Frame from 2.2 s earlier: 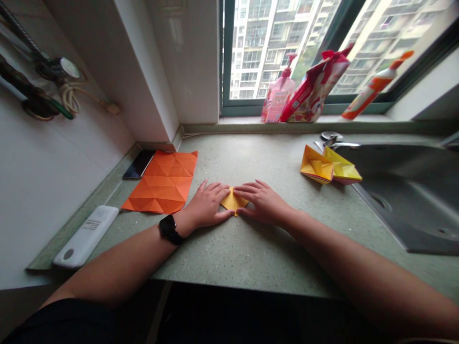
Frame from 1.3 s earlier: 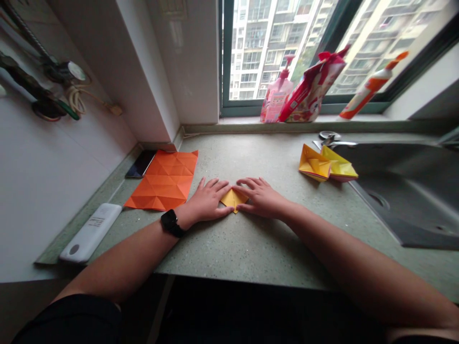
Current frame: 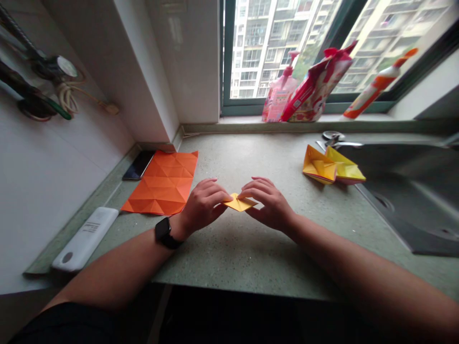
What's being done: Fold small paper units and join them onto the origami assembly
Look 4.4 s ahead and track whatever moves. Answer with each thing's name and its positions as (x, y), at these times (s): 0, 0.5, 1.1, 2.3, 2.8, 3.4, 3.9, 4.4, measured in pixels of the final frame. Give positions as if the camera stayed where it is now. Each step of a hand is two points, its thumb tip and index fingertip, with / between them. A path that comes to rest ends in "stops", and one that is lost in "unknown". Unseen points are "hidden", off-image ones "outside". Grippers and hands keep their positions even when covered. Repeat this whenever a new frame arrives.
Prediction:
yellow origami paper boat: (239, 203) (239, 199) (235, 196) (237, 198) (242, 177) (244, 175) (237, 193) (243, 193)
left hand: (232, 202)/(232, 203) (233, 202)/(233, 199) (230, 197)/(229, 197) (230, 196)/(231, 195) (220, 182)/(216, 181) (219, 186)/(215, 178) (231, 208)/(232, 198) (226, 198)/(232, 188)
right hand: (244, 202)/(239, 202) (244, 198)/(241, 202) (242, 199)/(239, 197) (246, 195)/(245, 197) (267, 171)/(267, 173) (271, 169)/(273, 171) (258, 187)/(256, 187) (244, 198)/(244, 190)

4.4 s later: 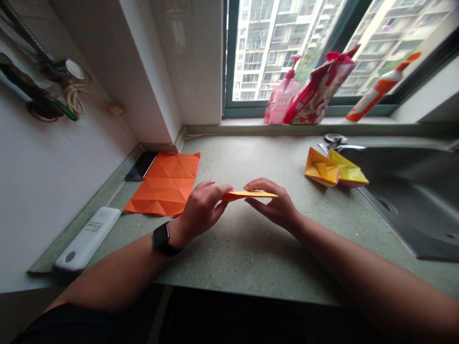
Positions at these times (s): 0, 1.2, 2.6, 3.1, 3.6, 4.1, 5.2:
yellow origami paper boat: (245, 195) (236, 207) (237, 212) (237, 213) (237, 212) (236, 207) (240, 199)
left hand: (228, 200)/(234, 190) (232, 202)/(231, 203) (240, 227)/(237, 197) (240, 228)/(239, 194) (239, 227)/(236, 193) (235, 211)/(240, 200) (224, 208)/(234, 207)
right hand: (246, 200)/(247, 192) (241, 203)/(237, 193) (240, 216)/(232, 198) (242, 217)/(232, 199) (244, 220)/(232, 197) (241, 205)/(234, 187) (255, 200)/(244, 204)

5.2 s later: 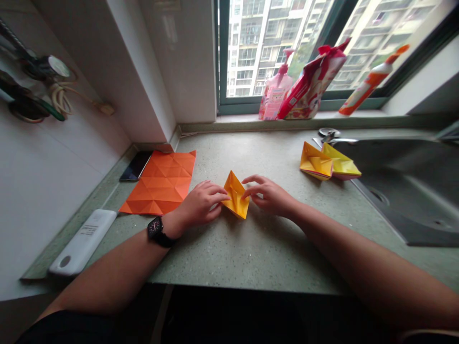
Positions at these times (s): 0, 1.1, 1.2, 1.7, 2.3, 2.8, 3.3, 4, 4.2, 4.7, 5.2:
yellow origami paper boat: (236, 196) (238, 196) (239, 196) (248, 186) (381, 196) (347, 188) (343, 186) (341, 190) stops
left hand: (221, 206)/(231, 204) (227, 205)/(233, 206) (228, 206)/(233, 207) (229, 206)/(240, 194) (225, 209)/(234, 207) (224, 208)/(232, 207) (223, 209)/(232, 208) (223, 205)/(230, 201) (217, 195)/(222, 189) (193, 182)/(195, 170) (173, 192)/(173, 183)
right hand: (251, 197)/(240, 201) (239, 198)/(239, 199) (238, 199)/(239, 199) (249, 184)/(253, 187) (381, 194)/(387, 203) (351, 188)/(352, 192) (335, 190)/(337, 192) (357, 170)/(354, 176) (335, 159)/(332, 165) (235, 179)/(232, 180) (237, 187)/(231, 186)

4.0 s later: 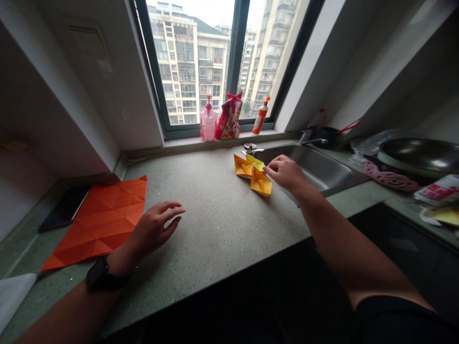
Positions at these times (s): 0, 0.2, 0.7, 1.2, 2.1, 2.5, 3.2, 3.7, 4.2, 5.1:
creased orange paper sheet: (106, 218) (106, 218) (106, 218) (110, 217) (177, 210) (188, 211) (194, 202) (190, 203) (184, 204) (180, 204)
left hand: (178, 218)/(185, 214) (171, 211)/(176, 204) (147, 206)/(147, 194) (123, 223)/(123, 213) (184, 220)/(188, 212) (191, 261)/(196, 229) (173, 243)/(174, 238) (168, 229)/(169, 230) (150, 207)/(141, 209) (181, 220)/(183, 206)
right hand: (263, 168)/(264, 173) (247, 164)/(248, 168) (187, 193)/(185, 195) (191, 200)/(186, 201) (190, 199)/(184, 197) (196, 205)/(193, 205) (201, 198)/(199, 197) (200, 197)/(197, 199) (196, 205)/(194, 206) (184, 208)/(174, 201)

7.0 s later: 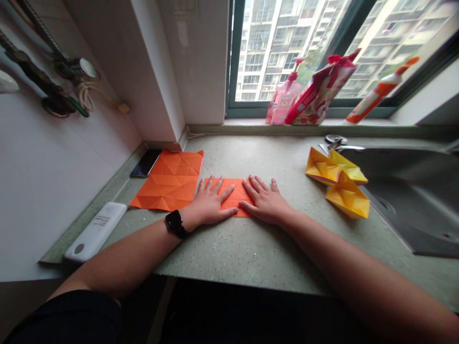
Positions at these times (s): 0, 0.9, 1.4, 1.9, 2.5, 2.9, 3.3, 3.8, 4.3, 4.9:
creased orange paper sheet: (236, 197) (235, 197) (241, 193) (231, 188) (236, 183) (233, 165) (238, 180) (240, 182) (243, 171) (240, 188)
left hand: (237, 212)/(233, 188) (239, 211)/(232, 186) (224, 201)/(225, 192) (236, 215)/(231, 202) (228, 195)/(228, 194) (219, 174)/(217, 173) (224, 179)/(219, 182) (223, 180)/(217, 186) (217, 179)/(215, 181) (216, 188)/(219, 188)
right hand: (239, 202)/(241, 182) (239, 207)/(240, 183) (256, 190)/(253, 173) (252, 197)/(249, 195) (251, 193)/(245, 189) (256, 179)/(253, 165) (256, 178)/(257, 182) (257, 179)/(256, 180) (264, 177)/(262, 178) (259, 187)/(253, 189)

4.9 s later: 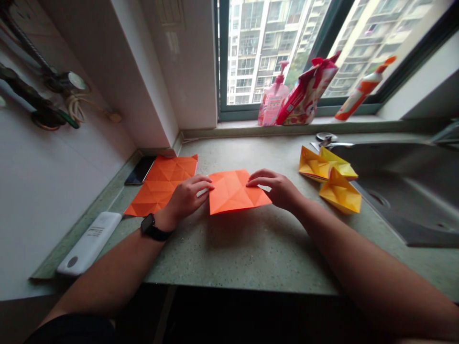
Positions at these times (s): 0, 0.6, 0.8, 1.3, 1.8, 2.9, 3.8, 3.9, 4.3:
creased orange paper sheet: (234, 190) (237, 182) (236, 190) (232, 186) (233, 186) (233, 198) (234, 198) (234, 199) (229, 199)
left hand: (209, 191)/(213, 191) (209, 190)/(214, 179) (211, 193)/(215, 192) (215, 193)/(212, 190) (215, 194)/(211, 173) (233, 213)/(237, 199) (232, 218)/(236, 200) (232, 218)/(236, 200) (225, 218)/(228, 196)
right hand: (252, 188)/(246, 190) (252, 181)/(251, 180) (253, 180)/(250, 180) (250, 193)/(246, 192) (250, 196)/(250, 173) (237, 205)/(233, 191) (256, 188)/(250, 175) (250, 190)/(242, 184) (242, 204)/(240, 209)

